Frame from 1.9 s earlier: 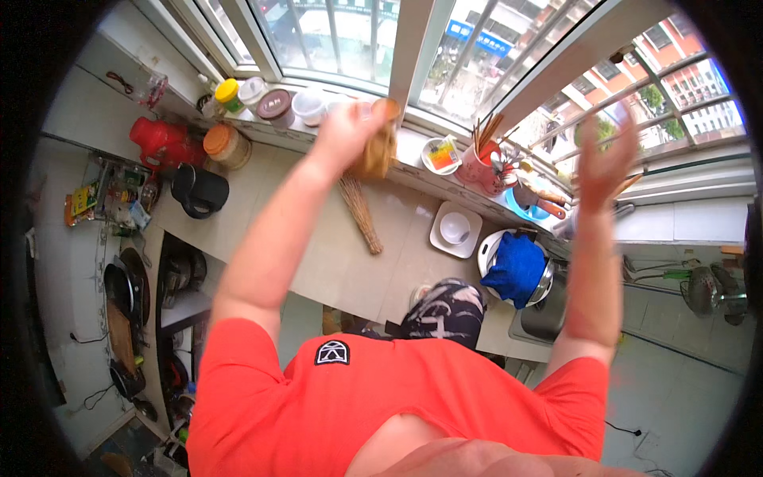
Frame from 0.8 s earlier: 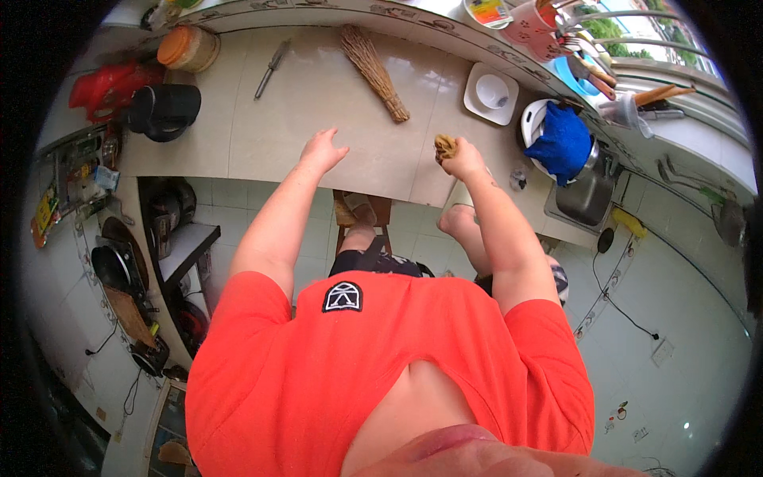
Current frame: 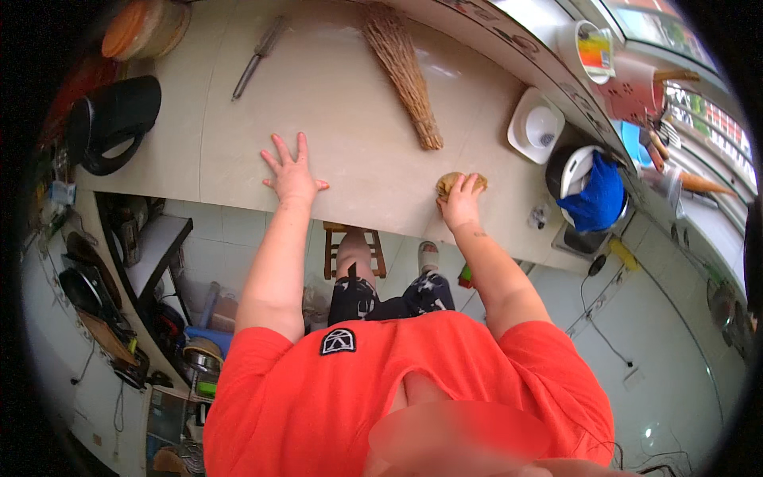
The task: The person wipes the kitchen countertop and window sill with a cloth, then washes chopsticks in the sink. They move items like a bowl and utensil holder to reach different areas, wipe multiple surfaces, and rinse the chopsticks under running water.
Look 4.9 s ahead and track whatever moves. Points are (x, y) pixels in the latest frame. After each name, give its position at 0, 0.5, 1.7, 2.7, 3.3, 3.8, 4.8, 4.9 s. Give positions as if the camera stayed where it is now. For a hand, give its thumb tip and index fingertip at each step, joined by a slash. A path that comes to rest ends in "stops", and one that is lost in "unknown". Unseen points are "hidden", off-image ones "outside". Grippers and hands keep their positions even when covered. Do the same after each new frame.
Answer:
brown cleaning cloth: (458, 185) (461, 171) (450, 150) (450, 160) (436, 176) (463, 213) (531, 232) (533, 226)
small wooden chair: (354, 246) (354, 246) (354, 246) (354, 270) (364, 296) hidden hidden hidden
pink utensil holder with cutlery: (632, 91) (632, 91) (632, 91) (632, 91) (632, 91) (632, 91) (617, 87) (620, 96)
left hand: (323, 187)/(301, 134) (316, 176)/(283, 161) (352, 267)/(341, 269) (349, 300)/(349, 297) (347, 283)/(337, 279) (406, 235)/(398, 223) (622, 76)/(621, 59) (618, 87)/(620, 71)
right hand: (441, 201)/(463, 177) (443, 186)/(463, 162) (438, 164)/(449, 143) (440, 172)/(450, 154) (424, 191)/(436, 170) (465, 213)/(461, 200) (538, 235)/(544, 221) (539, 231)/(545, 217)

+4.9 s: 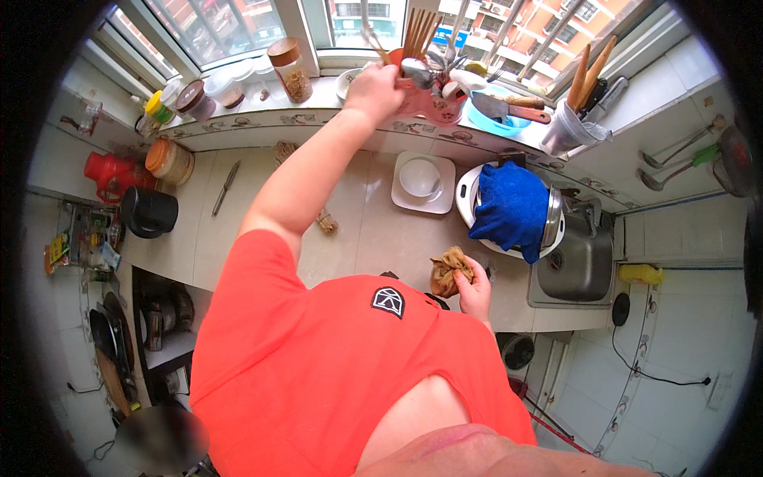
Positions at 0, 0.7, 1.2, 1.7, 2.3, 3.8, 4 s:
brown cleaning cloth: (448, 271) (441, 104) (422, 2) (417, 9) (417, 19) (438, 86) (414, 92)
pink utensil holder with cutlery: (426, 95) (282, 226) (258, 231) (253, 220) stops
white bowl with a yellow-orange packet: (347, 85) (347, 85) (347, 85) (347, 85) (366, 89) (355, 172) (357, 176)
left hand: (397, 88)/(392, 78) (265, 241)/(254, 241) (252, 249)/(237, 243) (289, 199)/(282, 179) (354, 99)/(343, 100) (336, 182)/(342, 177) (340, 186)/(345, 180)
right hand: (457, 273)/(461, 256) (441, 108)/(454, 91) (426, 20)/(420, 8) outside (421, 4)/outside (427, 91)/(441, 84) (402, 103)/(410, 89)

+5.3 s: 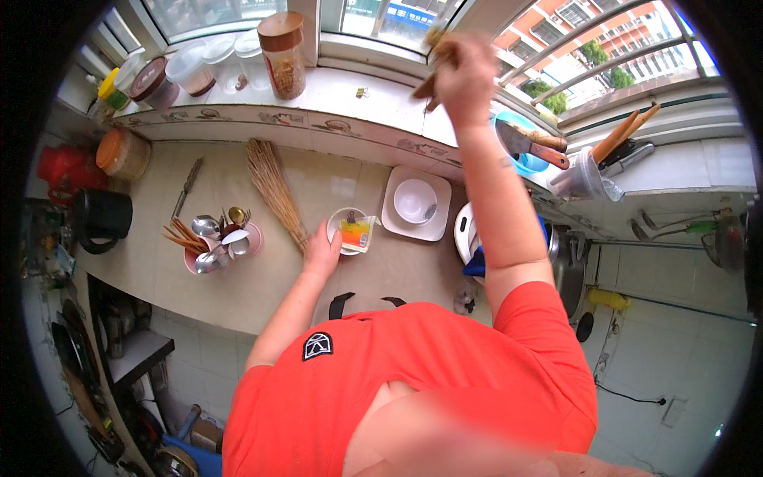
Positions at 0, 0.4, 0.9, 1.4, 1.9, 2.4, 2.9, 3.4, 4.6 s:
brown cleaning cloth: (436, 66) (430, 75) (421, 66) (389, 60) (413, 75) (385, 63) (424, 94) (421, 87) (478, 45)
left hand: (338, 235)/(325, 219) (357, 260)/(335, 231) (356, 262)/(337, 234) stops
right hand: (441, 58)/(440, 48) (436, 84)/(431, 81) (426, 77)/(418, 59) (391, 81)/(380, 71) (397, 78)/(384, 68) (378, 78)/(359, 63) (426, 89)/(413, 75) (421, 89)/(411, 75) (491, 33)/(484, 26)

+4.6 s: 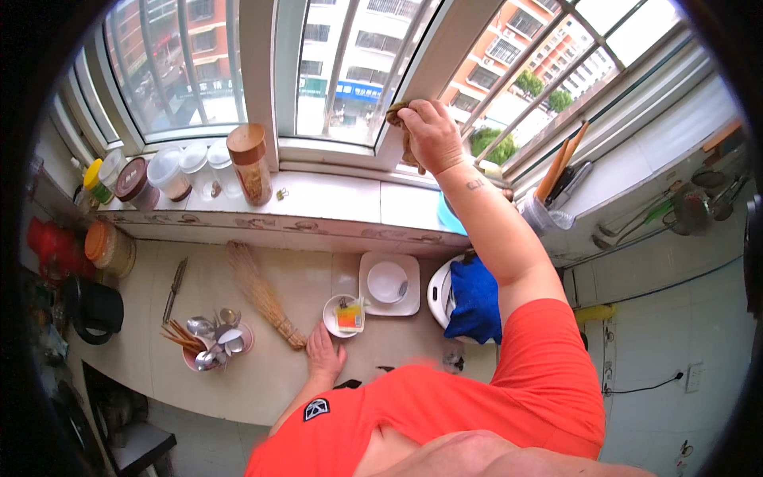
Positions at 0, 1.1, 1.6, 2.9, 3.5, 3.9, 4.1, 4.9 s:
brown cleaning cloth: (405, 129) (417, 96) (458, 13) hidden (437, 90) (403, 135) (371, 168) (379, 180)
left hand: (341, 347)/(320, 322) (321, 348)/(304, 325) (371, 208)/(350, 162) unknown
right hand: (414, 113)/(407, 109) (427, 79)/(424, 70) outside outside (459, 60)/(455, 50) (418, 108)/(412, 99) (378, 160)/(373, 156) (387, 166)/(383, 160)

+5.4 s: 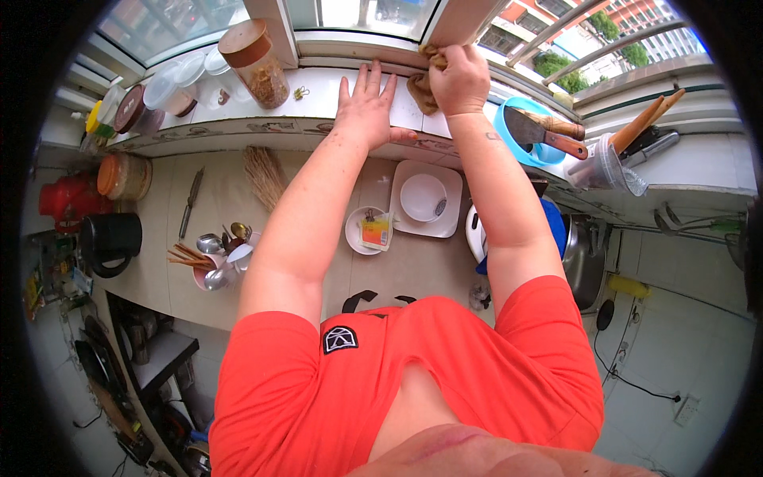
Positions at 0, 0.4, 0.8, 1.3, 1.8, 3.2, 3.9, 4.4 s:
brown cleaning cloth: (426, 83) (422, 92) (433, 101) (433, 101) (433, 101) (433, 101) (430, 101) (460, 77)
sliding window sash: (372, 17) (372, 17) outside outside outside outside hidden hidden
right hand: (439, 60)/(442, 55) (427, 79)/(436, 68) (460, 26)/(501, 9) (374, 18)/outside (307, 23)/outside outside (451, 102)/(454, 82) (478, 71)/(474, 64)

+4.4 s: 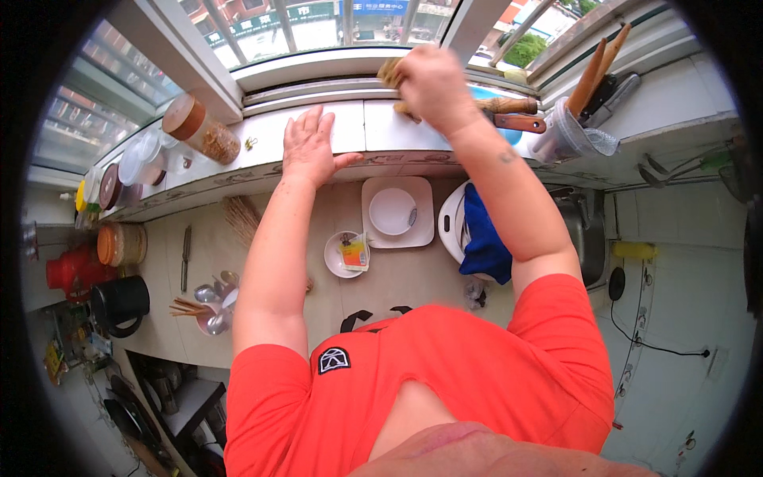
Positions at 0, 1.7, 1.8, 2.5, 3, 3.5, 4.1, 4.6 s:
brown cleaning cloth: (397, 86) hidden outside hidden hidden hidden hidden hidden

